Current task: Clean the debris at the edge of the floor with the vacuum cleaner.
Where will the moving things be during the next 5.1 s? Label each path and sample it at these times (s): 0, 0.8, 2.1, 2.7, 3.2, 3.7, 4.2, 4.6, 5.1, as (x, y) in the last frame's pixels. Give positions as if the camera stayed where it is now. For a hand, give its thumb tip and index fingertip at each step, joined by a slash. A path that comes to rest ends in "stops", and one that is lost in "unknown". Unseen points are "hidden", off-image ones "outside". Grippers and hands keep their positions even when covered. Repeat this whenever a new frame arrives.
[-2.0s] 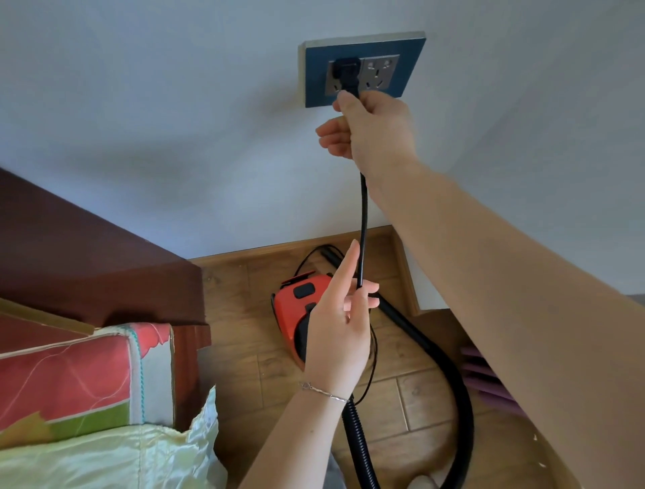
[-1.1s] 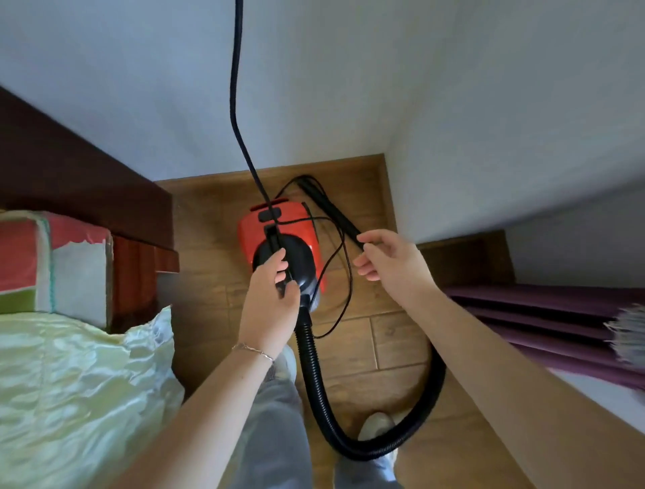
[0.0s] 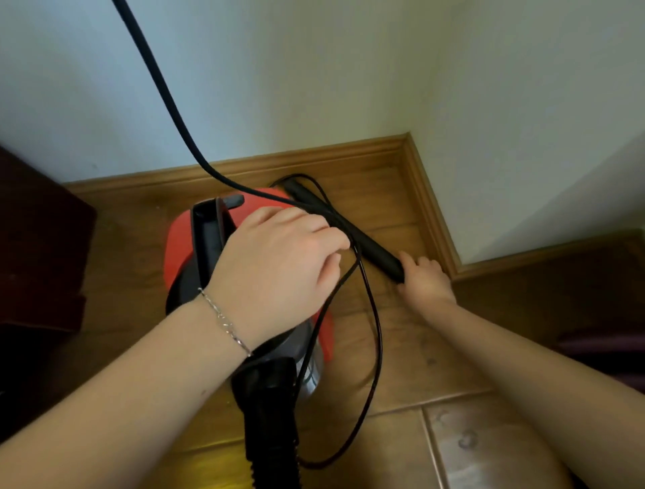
black vacuum wand with ribbed hose: (388, 264) (424, 276) hidden hidden (269, 136) (241, 132) (271, 128) (273, 115) (280, 136)
left hand: (332, 254)/(338, 260) (235, 192)/(252, 193) unknown
right hand: (401, 281)/(402, 253) (456, 322)/(453, 282) unknown

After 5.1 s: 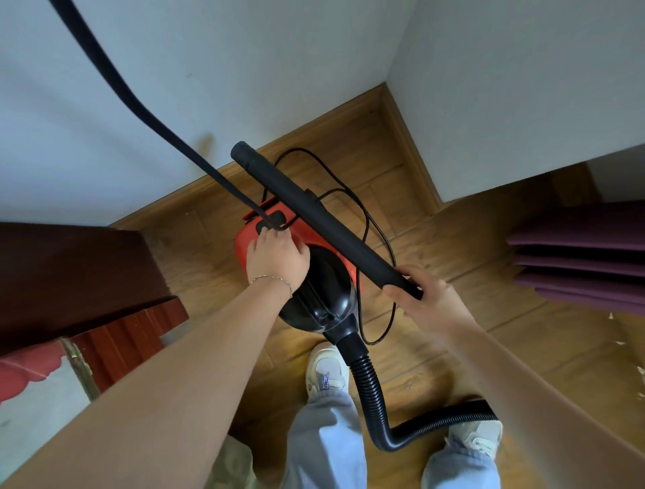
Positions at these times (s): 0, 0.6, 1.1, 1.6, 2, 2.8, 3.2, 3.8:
black vacuum wand with ribbed hose: (341, 238) (462, 327) (618, 464) outside outside outside outside outside
left hand: (297, 239)/(288, 236) (514, 400)/(469, 341) outside outside outside outside outside outside
right hand: (383, 283)/(385, 270) (500, 402)/(476, 362) outside outside outside outside outside outside

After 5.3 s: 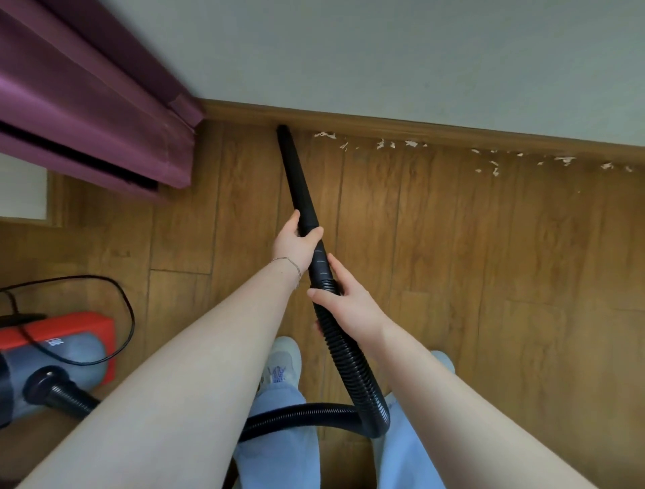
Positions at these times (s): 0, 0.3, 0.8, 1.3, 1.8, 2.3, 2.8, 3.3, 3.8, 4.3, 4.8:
black vacuum wand with ribbed hose: (303, 205) (333, 219) (391, 233) (354, 218) (394, 223) (447, 231) (484, 236) (522, 242) (551, 245) (552, 236) (586, 240)
left hand: (319, 226)/(296, 207) (350, 242)/(324, 222) (401, 254)/(375, 229) (364, 240)/(338, 217) (403, 245)/(376, 221) (451, 265)/(426, 232) (486, 269)/(460, 233) (519, 282)/(493, 242) (541, 286)/(519, 246) (544, 274)/(519, 235) (582, 280)/(557, 239)
right hand: (307, 292)/(326, 249) (337, 306)/(340, 280) (390, 316)/(399, 290) (359, 302)/(356, 274) (398, 305)/(401, 279) (444, 313)/(455, 291) (479, 313)/(484, 290) (503, 317)/(516, 297) (525, 319)/(541, 301) (532, 306)/(533, 288) (567, 311)/(562, 292)

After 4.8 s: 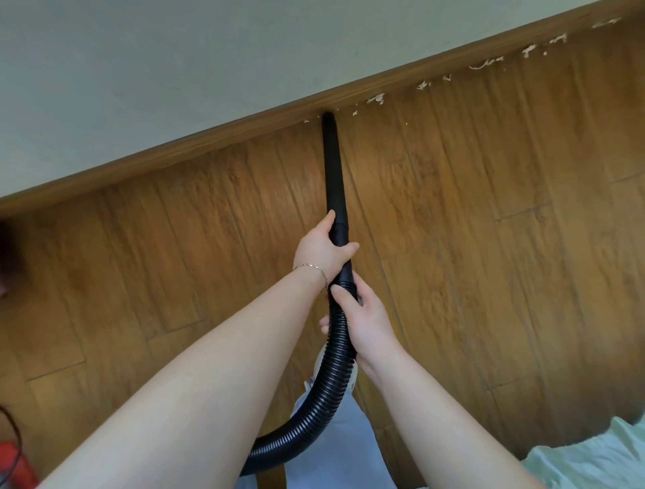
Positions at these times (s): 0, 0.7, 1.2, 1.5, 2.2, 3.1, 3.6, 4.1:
black vacuum wand with ribbed hose: (337, 200) (301, 208) (315, 201) (327, 201) (368, 183) (398, 173) (418, 164) (440, 184)
left hand: (357, 240)/(330, 205) (321, 246)/(294, 211) (347, 238)/(315, 207) (357, 237)/(324, 206) (385, 221)/(355, 187) (411, 216)/(386, 177) (430, 206)/(406, 168) (453, 230)/(430, 192)
right hand: (329, 286)/(329, 264) (294, 294)/(292, 276) (331, 287)/(329, 269) (342, 285)/(340, 268) (377, 266)/(369, 251) (401, 257)/(389, 246) (422, 244)/(411, 233) (442, 270)/(430, 258)

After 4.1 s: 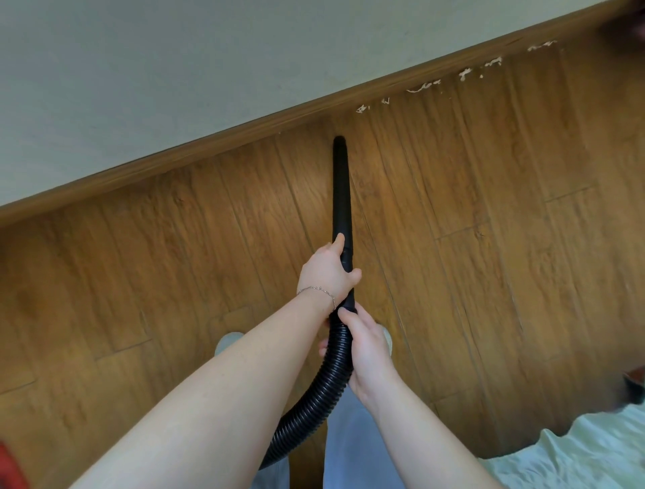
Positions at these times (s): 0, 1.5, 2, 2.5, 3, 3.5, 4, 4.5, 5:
black vacuum wand with ribbed hose: (343, 221) (332, 199) (369, 180) (396, 161) (410, 134) (430, 124) (469, 122) (489, 109) (520, 103)
left hand: (358, 263)/(341, 225) (346, 236)/(327, 198) (378, 220)/(360, 181) (397, 206)/(385, 167) (404, 185)/(398, 146) (421, 173)/(414, 136) (458, 173)/(450, 136) (478, 159)/(468, 123) (509, 152)/(497, 117)
right hand: (334, 307)/(332, 292) (328, 277)/(320, 266) (362, 258)/(352, 247) (375, 240)/(367, 233) (374, 208)/(369, 198) (392, 191)/(392, 178) (433, 190)/(427, 181) (457, 177)/(449, 168) (489, 167)/(480, 159)

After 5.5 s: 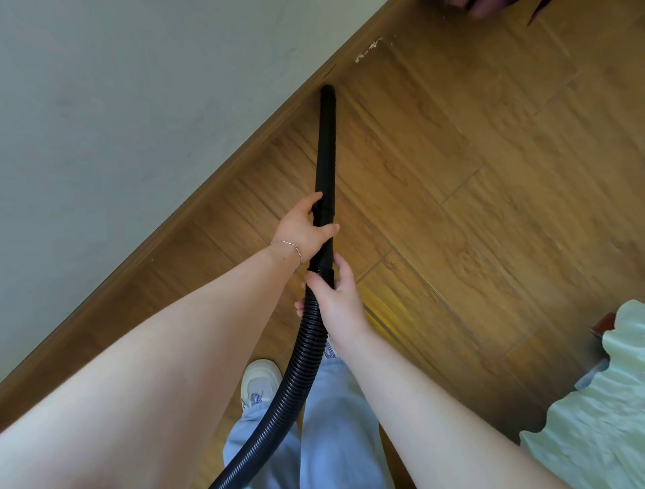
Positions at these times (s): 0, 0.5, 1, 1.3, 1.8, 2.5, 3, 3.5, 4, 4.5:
black vacuum wand with ribbed hose: (326, 177) (326, 165) (358, 141) (374, 126) (409, 105) (465, 89) (471, 133) (442, 236) (267, 308) (196, 365)
left hand: (337, 224)/(319, 189) (328, 212)/(317, 176) (360, 185)/(347, 150) (377, 173)/(361, 143) (415, 157)/(395, 123) (455, 136)/(437, 108) (467, 178)/(448, 150) (434, 282)/(423, 247) (302, 349)/(274, 315) (249, 376)/(216, 357)
right hand: (303, 273)/(321, 247) (290, 284)/(307, 255) (329, 251)/(333, 229) (345, 235)/(351, 213) (387, 210)/(393, 190) (435, 179)/(432, 167) (452, 227)/(449, 210) (409, 337)/(412, 314) (308, 424)/(305, 397) (277, 441)/(258, 420)

